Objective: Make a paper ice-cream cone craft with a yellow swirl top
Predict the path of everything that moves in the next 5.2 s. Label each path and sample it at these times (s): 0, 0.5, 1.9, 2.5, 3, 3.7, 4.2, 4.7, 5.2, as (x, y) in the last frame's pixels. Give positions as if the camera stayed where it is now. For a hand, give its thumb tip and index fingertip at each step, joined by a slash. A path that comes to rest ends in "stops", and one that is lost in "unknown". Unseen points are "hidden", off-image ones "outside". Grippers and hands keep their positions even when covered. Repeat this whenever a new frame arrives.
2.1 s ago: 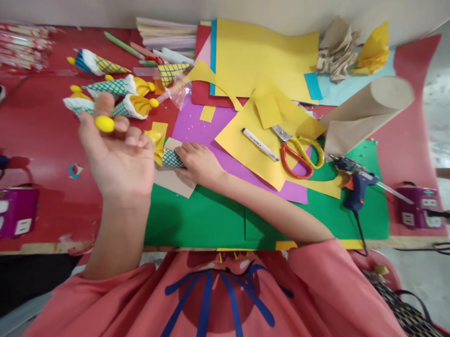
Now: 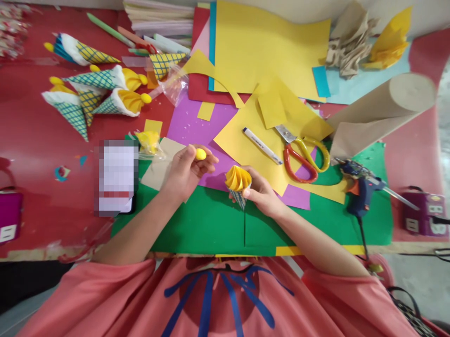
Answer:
small yellow clay ball: (200, 154) (213, 159) (220, 160) (220, 161) (225, 157) (227, 158) (229, 159) (213, 174) (215, 172)
green checked paper cone with yellow swirl: (238, 184) (236, 186) (235, 182) (236, 182) (239, 180) (241, 180) (241, 180) (230, 188) (227, 193)
left hand: (195, 145)/(207, 153) (209, 154)/(215, 154) (220, 161)/(217, 153) (222, 163)/(219, 153) (205, 159)/(223, 148) (205, 170)/(225, 149) (209, 175)/(227, 150) (200, 165)/(224, 149) (210, 167)/(228, 173)
right hand: (241, 192)/(232, 175) (238, 197)/(233, 178) (240, 187)/(230, 180) (240, 186)/(229, 178) (242, 183)/(233, 179) (243, 183)/(237, 179) (243, 183)/(237, 179) (231, 198)/(223, 178) (226, 204)/(221, 181)

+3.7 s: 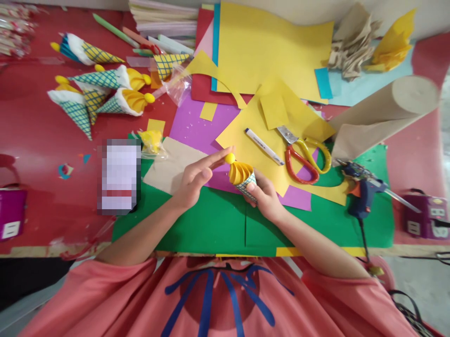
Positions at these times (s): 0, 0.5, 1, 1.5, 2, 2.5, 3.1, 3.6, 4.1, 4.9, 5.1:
small yellow clay ball: (230, 158) (232, 159) (215, 173) (217, 172) (220, 170) (221, 173) (223, 169) (222, 166) (222, 168) (222, 172) (222, 168)
green checked paper cone with yellow swirl: (243, 180) (243, 180) (233, 187) (229, 192) (235, 184) (237, 185) (239, 183) stops
left hand: (208, 170)/(228, 149) (212, 174)/(230, 150) (203, 165)/(226, 149) (212, 167)/(229, 173) (201, 160)/(218, 140) (224, 180)/(227, 165) (222, 174)/(225, 160) (224, 174)/(227, 158) (223, 176)/(225, 159) (226, 180)/(230, 159) (223, 179)/(223, 146)
right hand: (245, 183)/(239, 179) (245, 183)/(238, 179) (233, 198)/(225, 178) (228, 204)/(223, 180) (233, 194)/(230, 175) (241, 191)/(230, 178) (231, 199)/(235, 170) (237, 194)/(229, 173) (230, 195)/(235, 171) stops

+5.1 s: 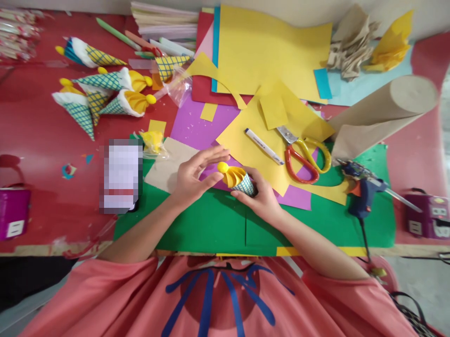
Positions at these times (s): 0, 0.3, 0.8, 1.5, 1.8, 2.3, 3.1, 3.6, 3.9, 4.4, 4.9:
left hand: (223, 178)/(223, 146) (227, 177)/(229, 163) (225, 173)/(229, 158) (221, 178)/(222, 153) (223, 171)/(225, 155) (217, 173)/(222, 149) (219, 163)/(223, 154) (199, 177)/(217, 132) unknown

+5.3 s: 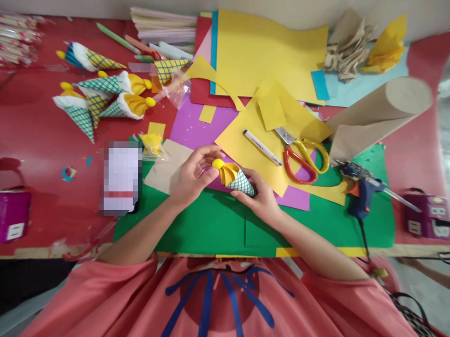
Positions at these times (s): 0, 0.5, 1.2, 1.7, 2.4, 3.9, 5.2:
small yellow clay ball: (217, 164) (233, 160) (249, 166) (248, 166) (254, 170) (255, 177) (257, 181)
green checked paper cone with yellow swirl: (236, 178) (229, 184) (230, 177) (229, 176) (230, 181) (231, 184) (232, 187)
left hand: (220, 172)/(219, 146) (221, 170)/(222, 146) (237, 186)/(240, 173) (236, 188)/(238, 171) (237, 192)/(237, 163) (236, 199)/(243, 170) (234, 201)/(244, 173)
right hand: (229, 192)/(234, 171) (229, 195)/(226, 177) (261, 177)/(256, 157) (258, 183)/(257, 155) (264, 173)/(260, 160) (252, 189)/(244, 170) (260, 191)/(258, 171)

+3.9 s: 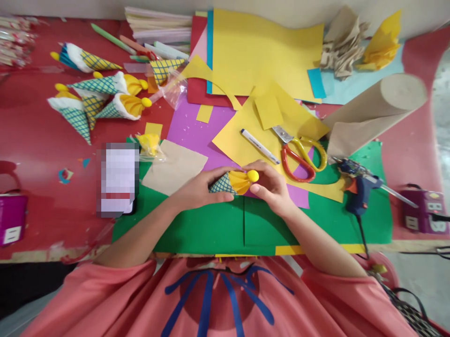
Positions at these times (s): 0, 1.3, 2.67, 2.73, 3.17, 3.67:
small yellow clay ball: (252, 176) (254, 180) hidden hidden (237, 152) (239, 152)
green checked paper cone with yellow swirl: (229, 183) (229, 186) hidden hidden (236, 175) (234, 173)
right hand: (249, 187)/(241, 169) (257, 189)/(255, 170) (256, 166)/(255, 175) (253, 168)/(252, 179) (243, 175)/(240, 168) (242, 176)/(238, 168)

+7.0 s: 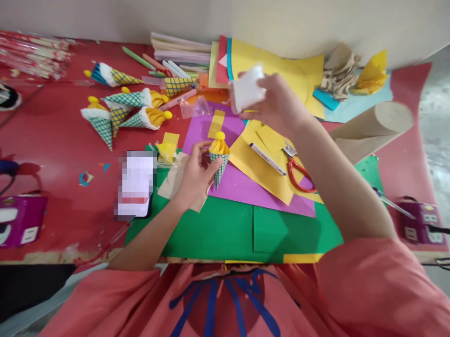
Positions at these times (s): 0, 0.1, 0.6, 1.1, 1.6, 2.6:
small yellow clay ball: (220, 137) (216, 135) (210, 134) stops
green checked paper cone with yellow swirl: (219, 158) (214, 156) (211, 152) stops
packet of white clay: hidden (267, 119) (256, 169) (241, 194) (239, 185) (239, 197)
left hand: (222, 159)/(212, 144) (219, 159)/(207, 140) (238, 174)/(230, 162) (237, 175)/(227, 184) (240, 184)/(239, 183) (247, 189)/(239, 199)

